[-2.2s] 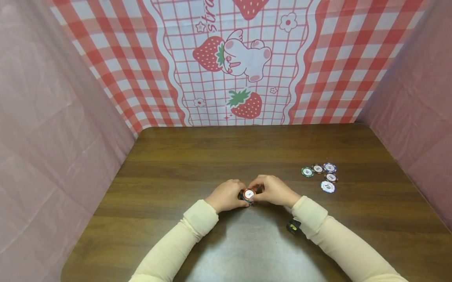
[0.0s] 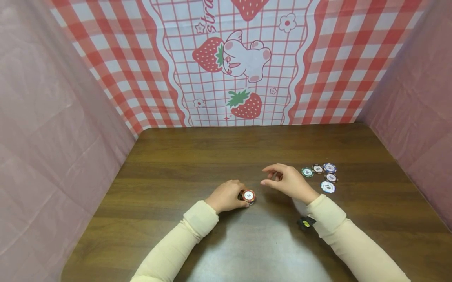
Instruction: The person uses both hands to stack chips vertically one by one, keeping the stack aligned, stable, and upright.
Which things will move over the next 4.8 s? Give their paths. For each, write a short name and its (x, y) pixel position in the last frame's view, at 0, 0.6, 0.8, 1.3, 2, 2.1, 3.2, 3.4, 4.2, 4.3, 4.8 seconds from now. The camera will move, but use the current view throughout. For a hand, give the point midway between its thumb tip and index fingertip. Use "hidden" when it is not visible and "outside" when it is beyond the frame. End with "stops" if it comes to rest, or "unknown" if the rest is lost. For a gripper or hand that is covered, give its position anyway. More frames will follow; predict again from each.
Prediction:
right hand: (266, 177) (290, 170) (298, 170) (315, 173) (325, 179) (325, 180) (329, 185) stops

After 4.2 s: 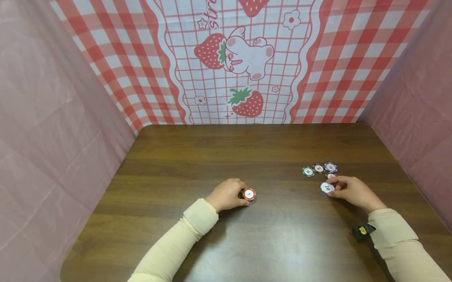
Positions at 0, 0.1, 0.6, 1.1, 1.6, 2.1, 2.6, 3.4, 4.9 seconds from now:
blue and white poker chip: (328, 188) (328, 188) (327, 188) (326, 187) (325, 187) (326, 183) (318, 176) (300, 169) (255, 178)
right hand: (329, 188) (329, 188) (330, 188) (328, 188) (329, 188) (329, 183) (323, 177) (304, 171) (260, 180)

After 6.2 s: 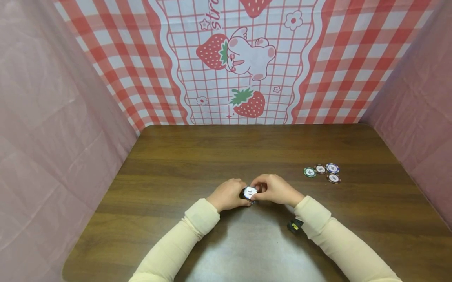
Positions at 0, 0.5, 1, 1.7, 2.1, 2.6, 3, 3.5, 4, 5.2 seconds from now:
right hand: (255, 193) (255, 194) (255, 195) (255, 194) (259, 185) (277, 172) (291, 166) (313, 166) (331, 169) (334, 178)

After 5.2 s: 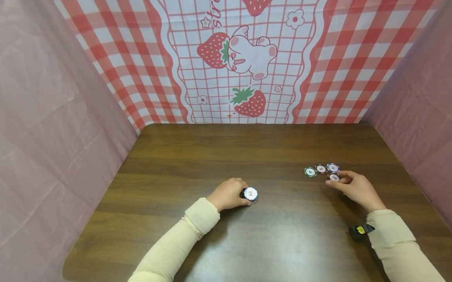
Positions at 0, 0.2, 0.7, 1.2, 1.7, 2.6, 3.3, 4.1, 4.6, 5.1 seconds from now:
dark brown poker chip: (334, 178) (334, 178) (334, 178) (334, 178) (334, 178) (333, 179) (333, 178) (325, 169) (314, 164) (296, 163)
right hand: (334, 178) (335, 178) (335, 180) (336, 179) (337, 178) (336, 179) (336, 178) (330, 171) (318, 166) (301, 165)

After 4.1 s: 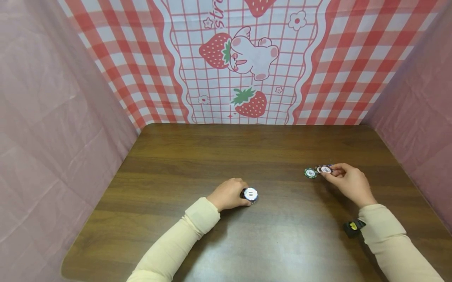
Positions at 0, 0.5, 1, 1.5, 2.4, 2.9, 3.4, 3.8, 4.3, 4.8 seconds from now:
dark brown poker chip: (326, 170) (314, 165) (296, 164) (279, 167) (255, 187) (252, 192) stops
right hand: (330, 172) (318, 167) (301, 166) (285, 169) (260, 188) (256, 193) (255, 194) (254, 194) (258, 186) (272, 171)

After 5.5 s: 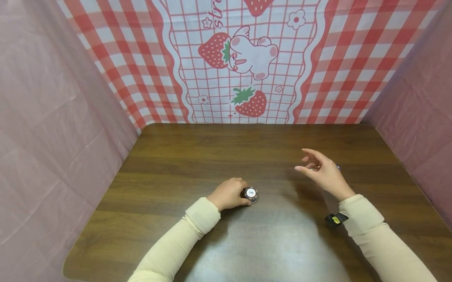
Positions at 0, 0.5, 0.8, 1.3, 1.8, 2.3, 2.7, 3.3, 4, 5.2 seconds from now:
right hand: (302, 158) (329, 157) (338, 158) (345, 161) (345, 165) (340, 167) stops

